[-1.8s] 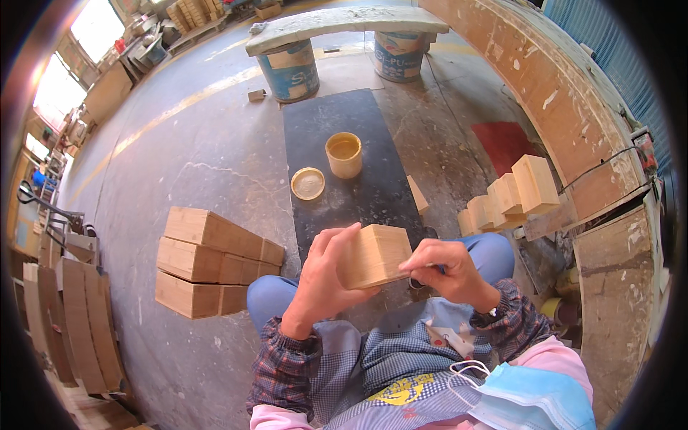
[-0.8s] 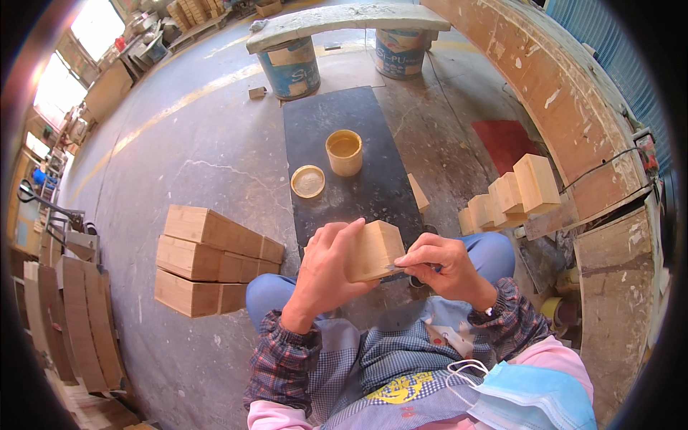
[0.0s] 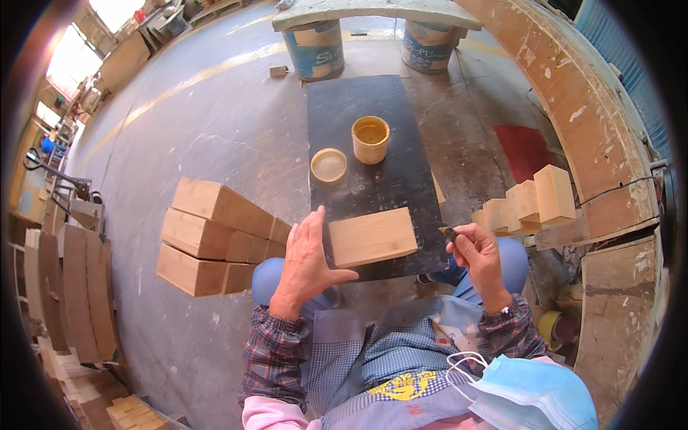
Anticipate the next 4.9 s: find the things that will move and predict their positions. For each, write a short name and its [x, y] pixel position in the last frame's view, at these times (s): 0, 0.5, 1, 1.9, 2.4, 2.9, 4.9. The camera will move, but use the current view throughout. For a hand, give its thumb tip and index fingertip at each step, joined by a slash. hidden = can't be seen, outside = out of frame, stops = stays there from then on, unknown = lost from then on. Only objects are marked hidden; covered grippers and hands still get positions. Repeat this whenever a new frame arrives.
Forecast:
light wooden box: [372, 238] [380, 235] [384, 254] [387, 263] [379, 262] [375, 259] [377, 245]
small metal scraper blade: [448, 233] [427, 236] [388, 247] [400, 244] [400, 241] [404, 238] [402, 266]
left hand: [355, 269]/[330, 206] [369, 264]/[350, 214] [377, 280]/[368, 221] [377, 293]/[380, 228] [374, 289]/[381, 226] [372, 287]/[382, 226] [373, 271]/[381, 211]
right hand: [455, 237]/[448, 232] [435, 241]/[427, 234] [396, 249]/[389, 238] [409, 249]/[401, 242] [413, 243]/[404, 237] [410, 244]/[403, 237] [409, 266]/[401, 264]

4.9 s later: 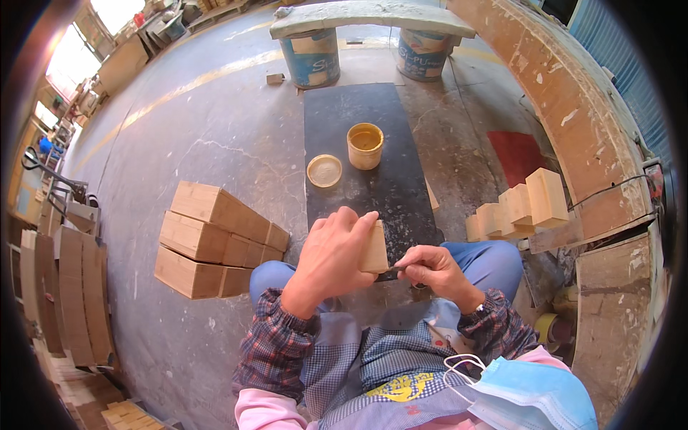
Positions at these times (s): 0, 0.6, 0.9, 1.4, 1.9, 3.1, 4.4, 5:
light wooden box: [371, 247] [360, 246] [363, 246] [366, 242] [380, 248] [383, 263] [382, 265] [376, 264]
small metal scraper blade: [396, 268] [400, 228] [399, 227] [433, 231] [423, 244] [405, 257] [400, 275] [405, 261]
left hand: [368, 273]/[375, 214] [350, 278]/[325, 213] [350, 276]/[331, 214] [359, 272]/[342, 220] [370, 274]/[361, 224] [374, 288]/[370, 234] [372, 295]/[370, 237] [366, 293]/[367, 236]
right hand: [403, 268]/[395, 266] [409, 239]/[401, 230] [412, 241]/[403, 231] [444, 239]/[440, 233] [426, 250]/[418, 239] [410, 260]/[402, 254] [414, 280]/[404, 273] [413, 266]/[404, 260]

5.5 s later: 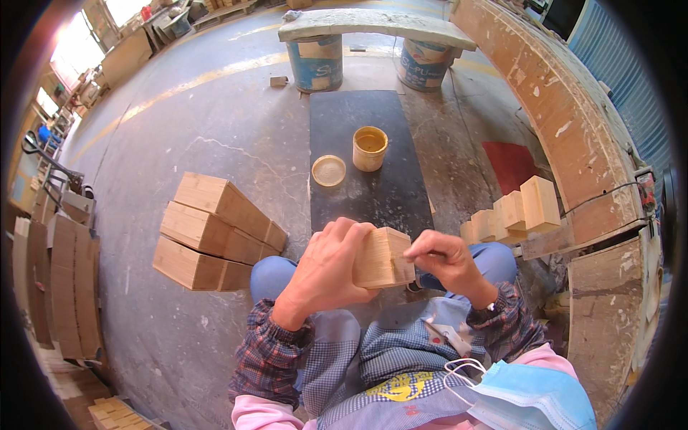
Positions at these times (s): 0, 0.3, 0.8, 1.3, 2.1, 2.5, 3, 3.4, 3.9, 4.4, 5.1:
light wooden box: [383, 258] [379, 243] [369, 242] [354, 244] [381, 240] [413, 257] [458, 242] [447, 239] [424, 229] [415, 236] [446, 209]
small metal scraper blade: [410, 258] [413, 263] [404, 239] [417, 247] [440, 249] hidden hidden hidden hidden hidden [474, 188]
left hand: [368, 286]/[371, 230] [369, 270]/[372, 217] [366, 265]/[374, 211] [341, 273]/[316, 207] [368, 268]/[352, 219] [401, 267]/[375, 226] [432, 242]/[435, 230] [414, 236]/[418, 221] [417, 242]/[371, 207] [418, 242]/[376, 213] [406, 231]/[392, 209]
right hand: [412, 265]/[406, 259] [420, 264]/[413, 260] [411, 242]/[405, 237] [419, 247]/[413, 245] [448, 252]/[441, 243] [457, 261]/[438, 232] [491, 237]/[457, 228] [484, 235]/[448, 227] [470, 234]/[441, 233] [459, 250]/[429, 242] [462, 203]/[462, 192]

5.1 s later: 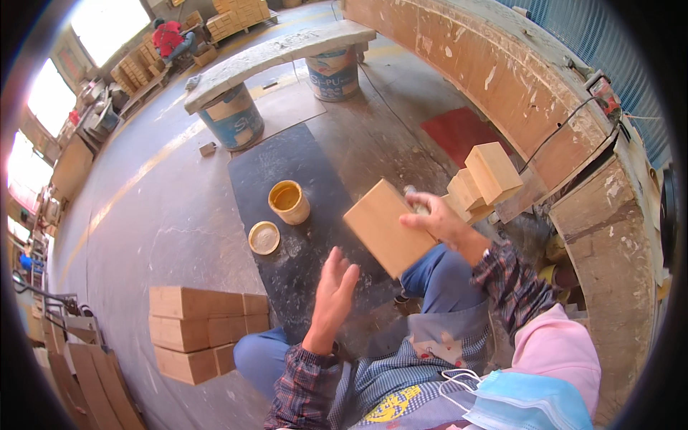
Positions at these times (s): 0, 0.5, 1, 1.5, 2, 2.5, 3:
light wooden box: [389, 227] [400, 201] [389, 210] [373, 205] hidden hidden hidden
small metal scraper blade: [411, 193] [411, 180] [396, 206] [376, 201] [367, 201] [348, 201] [297, 191]
light wooden box: [375, 214] [375, 214] [375, 214] [357, 209] [368, 195] hidden hidden
left hand: [352, 271]/[334, 251] [337, 299]/[316, 273] unknown
right hand: [400, 217]/[402, 199] [397, 206]/[409, 186] [394, 238]/[392, 204] [375, 233]/[376, 201] [403, 182]/[398, 176] [368, 208]/[360, 200] [298, 192]/[302, 185]

